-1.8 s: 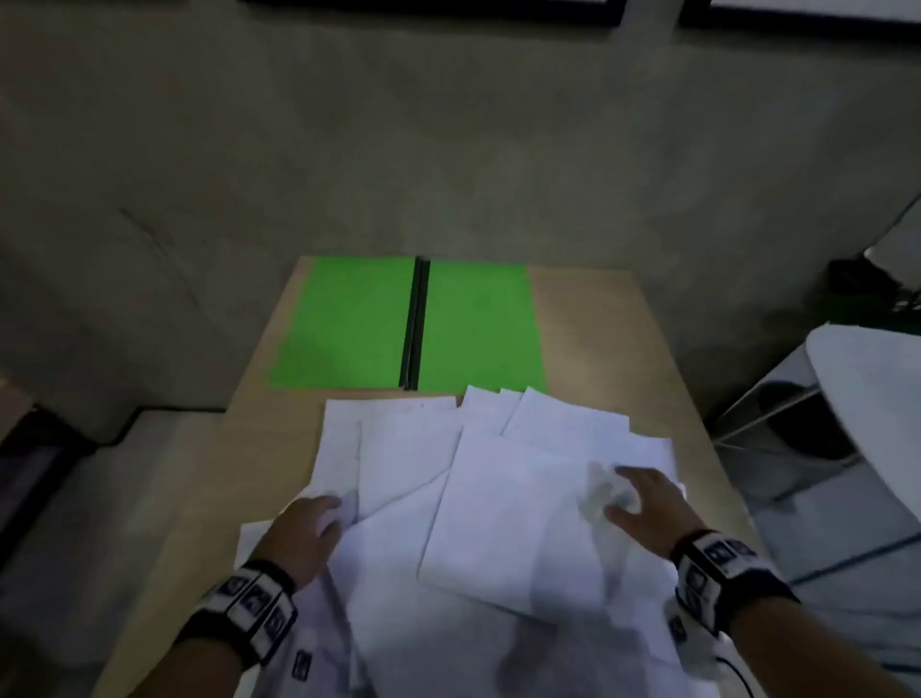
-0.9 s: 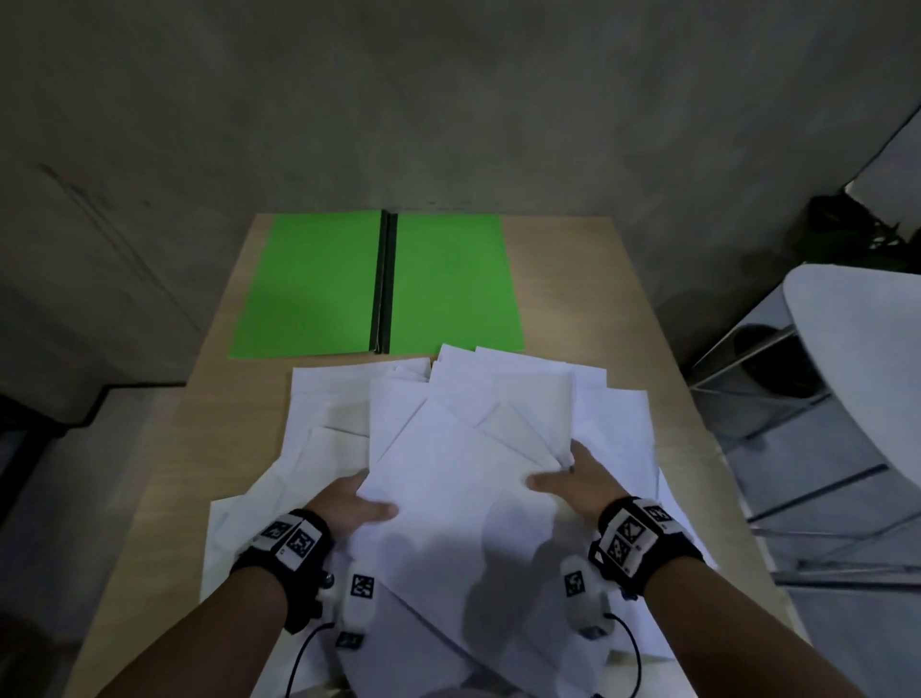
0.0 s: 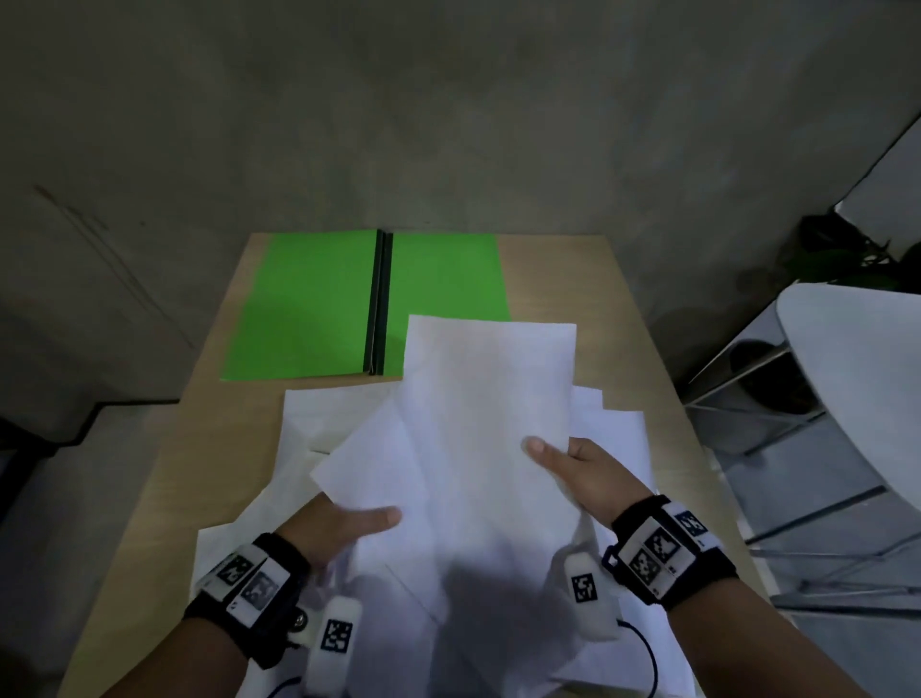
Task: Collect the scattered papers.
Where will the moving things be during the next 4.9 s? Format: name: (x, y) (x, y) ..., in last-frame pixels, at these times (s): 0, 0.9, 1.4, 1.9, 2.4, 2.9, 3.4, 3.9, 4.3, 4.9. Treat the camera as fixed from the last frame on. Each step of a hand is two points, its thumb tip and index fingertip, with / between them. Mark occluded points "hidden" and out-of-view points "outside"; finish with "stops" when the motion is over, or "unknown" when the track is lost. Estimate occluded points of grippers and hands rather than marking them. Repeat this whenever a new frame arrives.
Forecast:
stack of white paper sheets: (468, 489) (494, 434) (459, 462) (447, 462) (458, 433) (451, 421) (446, 415) (449, 337) (457, 417) (453, 408)
left hand: (409, 509)/(395, 470) (365, 484)/(362, 461) (347, 510)/(364, 471) (360, 541)/(378, 466) (334, 448)/(360, 480) (388, 470)/(408, 421) (357, 516)/(403, 464) (364, 374)/(362, 338) (399, 412)/(341, 367) (400, 445)/(386, 409)
right hand: (524, 441)/(554, 475) (661, 298)/(681, 345) (548, 374)/(544, 399) (529, 435)/(519, 423) (546, 414)/(535, 384) (515, 427)/(507, 375) (513, 448)/(466, 413) (534, 371)/(529, 369) (515, 401)/(528, 385) (500, 438)/(507, 426)

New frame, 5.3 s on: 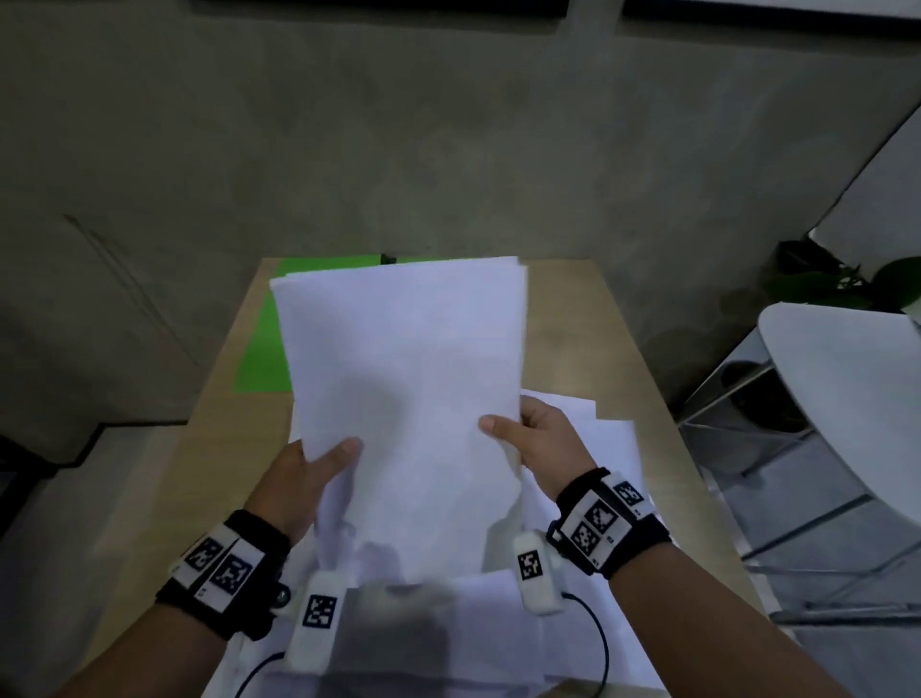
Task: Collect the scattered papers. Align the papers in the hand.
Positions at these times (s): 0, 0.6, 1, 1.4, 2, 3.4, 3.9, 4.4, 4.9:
stack of white paper sheets: (410, 417) (271, 494) (283, 486) (288, 491) (273, 503) (442, 463) (473, 372) (467, 443) (457, 438)
left hand: (366, 431)/(357, 422) (212, 517)/(208, 506) (228, 511)/(228, 504) (232, 514)/(230, 510) (226, 529)/(227, 524) (341, 470)/(369, 457) (402, 411)/(396, 392) (415, 435)/(400, 414) (413, 457)/(404, 460)
right hand: (483, 421)/(479, 417) (433, 524)/(423, 482) (500, 484)/(486, 459) (507, 535)/(503, 476) (543, 467)/(558, 466) (513, 441)/(513, 420) (536, 434)/(537, 414) (521, 438)/(530, 423) (497, 469)/(501, 465)

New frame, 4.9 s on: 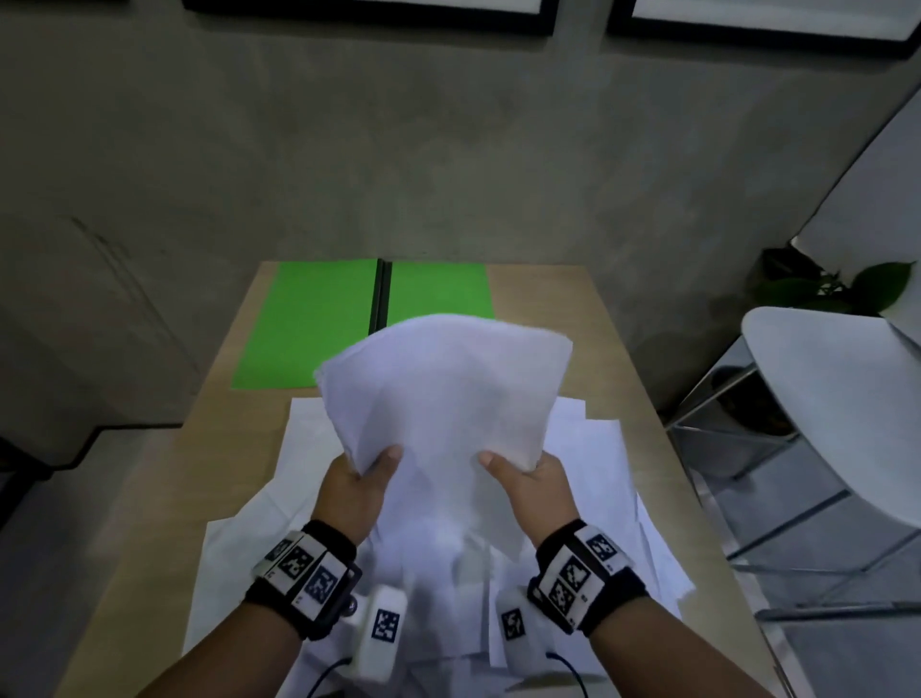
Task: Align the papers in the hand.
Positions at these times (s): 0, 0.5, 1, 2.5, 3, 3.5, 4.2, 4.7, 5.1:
stack of white paper sheets: (446, 425) (369, 445) (340, 487) (341, 486) (476, 422) (463, 426) (465, 416) (462, 398) (475, 378)
left hand: (403, 442)/(396, 446) (312, 453)/(307, 444) (292, 493)/(281, 489) (286, 489)/(286, 485) unknown
right hand: (484, 455)/(487, 450) (571, 508)/(622, 487) (620, 495)/(620, 504) (582, 421)/(596, 422) (577, 384)/(576, 363) (520, 443)/(518, 422) (511, 431)/(517, 395) (512, 358)/(513, 362) (524, 401)/(532, 390)

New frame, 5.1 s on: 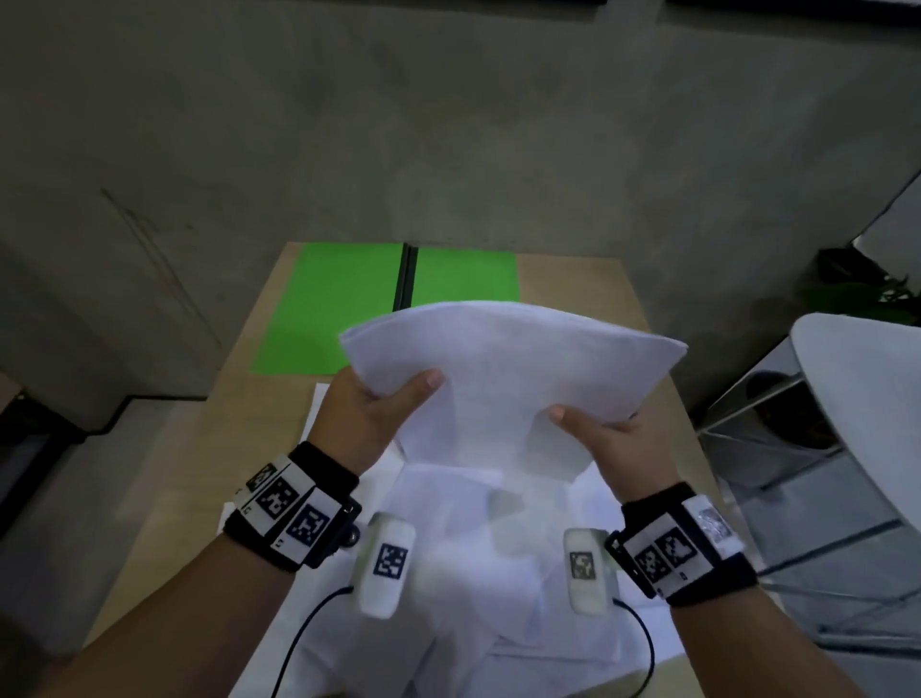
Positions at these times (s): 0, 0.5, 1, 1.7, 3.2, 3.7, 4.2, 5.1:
stack of white paper sheets: (504, 386) (600, 363) (657, 361) (647, 367) (663, 363) (507, 402) (491, 408) (494, 389)
left hand: (435, 377)/(432, 370) (414, 474)/(403, 462) (446, 474)/(430, 453) (381, 516)/(350, 456) (332, 435)/(324, 440) (408, 386)/(400, 355) (385, 387)/(393, 364) (459, 365)/(385, 313)
right hand: (555, 413)/(565, 402) (606, 415)/(615, 415) (665, 421)/(676, 426) (655, 430)/(662, 434) (678, 420)/(687, 422) unknown

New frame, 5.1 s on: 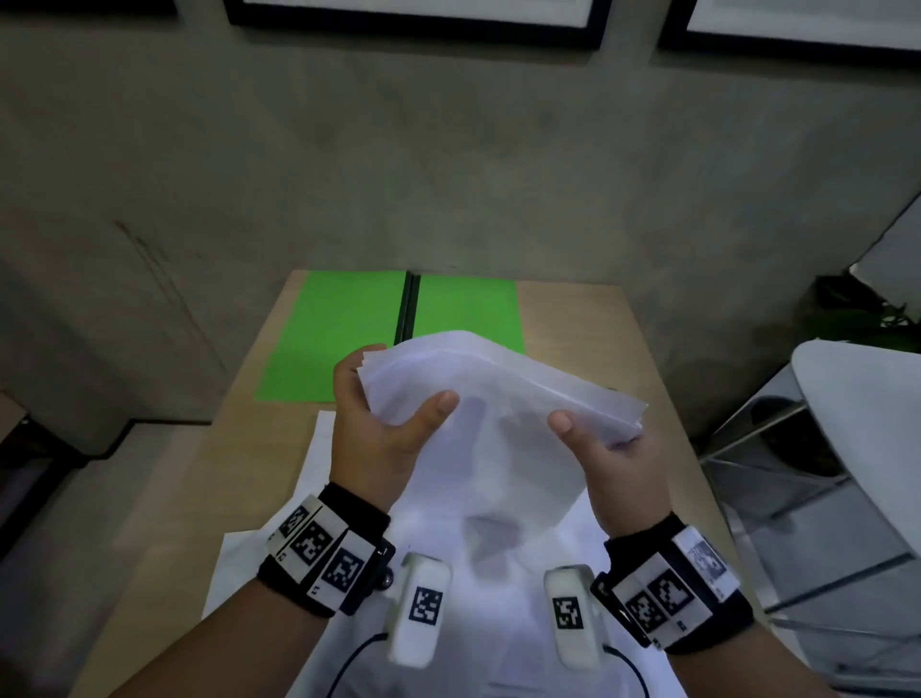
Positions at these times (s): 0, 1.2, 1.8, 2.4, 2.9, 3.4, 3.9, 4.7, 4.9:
stack of white paper sheets: (492, 425) (505, 448) (562, 397) (605, 387) (623, 418) (456, 500) (450, 441) (277, 466) (199, 494)
left hand: (457, 402)/(386, 349) (453, 438)/(447, 426) (327, 578)/(310, 566) (340, 581)/(330, 587) (336, 482)/(330, 456) (372, 461)/(378, 436) (389, 496)/(373, 434) (229, 493)/(221, 513) (151, 521)/(143, 518)
right hand: (545, 424)/(554, 409) (550, 454)/(560, 445) (590, 442)/(598, 445) (629, 441)/(640, 440) (627, 458)/(635, 463) (548, 490)/(534, 515) (515, 477)/(519, 446) (416, 515)/(442, 497) (378, 540)/(428, 502)

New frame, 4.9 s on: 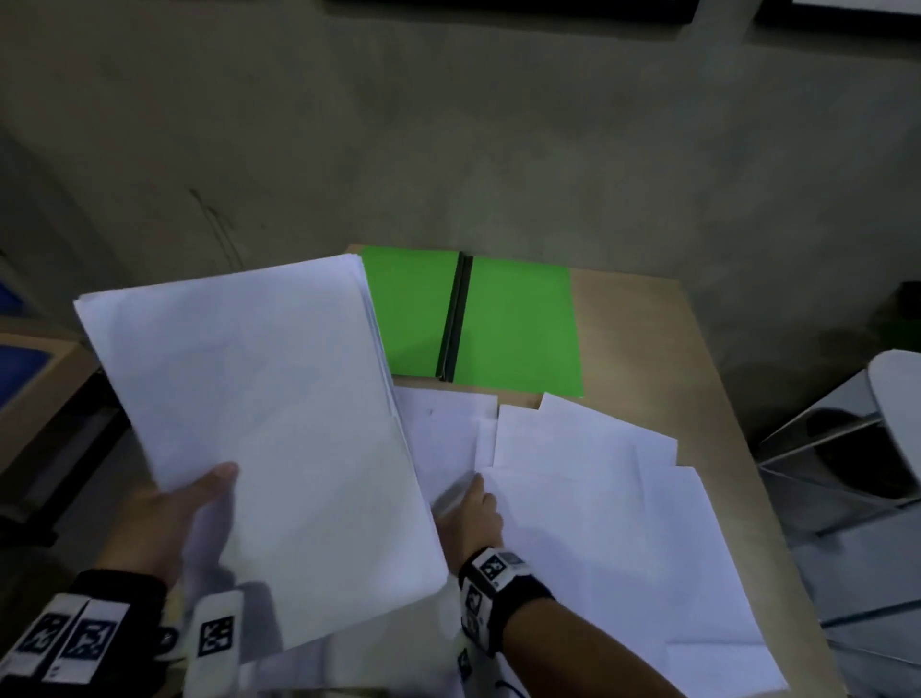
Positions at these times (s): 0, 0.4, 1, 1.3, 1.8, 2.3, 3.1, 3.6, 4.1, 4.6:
stack of white paper sheets: (273, 446) (272, 480) (290, 480) (300, 476) (282, 468) (332, 464) (531, 385) (499, 486) (514, 411) (531, 428)
left hand: (233, 466)/(225, 463) (221, 495)/(229, 515) (238, 501)/(234, 510) (258, 499)/(255, 519) (244, 494)/(231, 482) (292, 488)/(291, 492) (379, 457)/(394, 457) (426, 503)/(437, 507) (446, 424)/(445, 391) (471, 414)/(460, 364)
right hand: (429, 508)/(477, 477) (493, 478)/(490, 477) (512, 509)/(536, 476) (516, 513)/(542, 498) (625, 529)/(629, 529) (606, 557)/(631, 549) (656, 416)/(639, 381) (575, 483)/(569, 453) (591, 463)/(591, 431) (592, 442)/(602, 417)

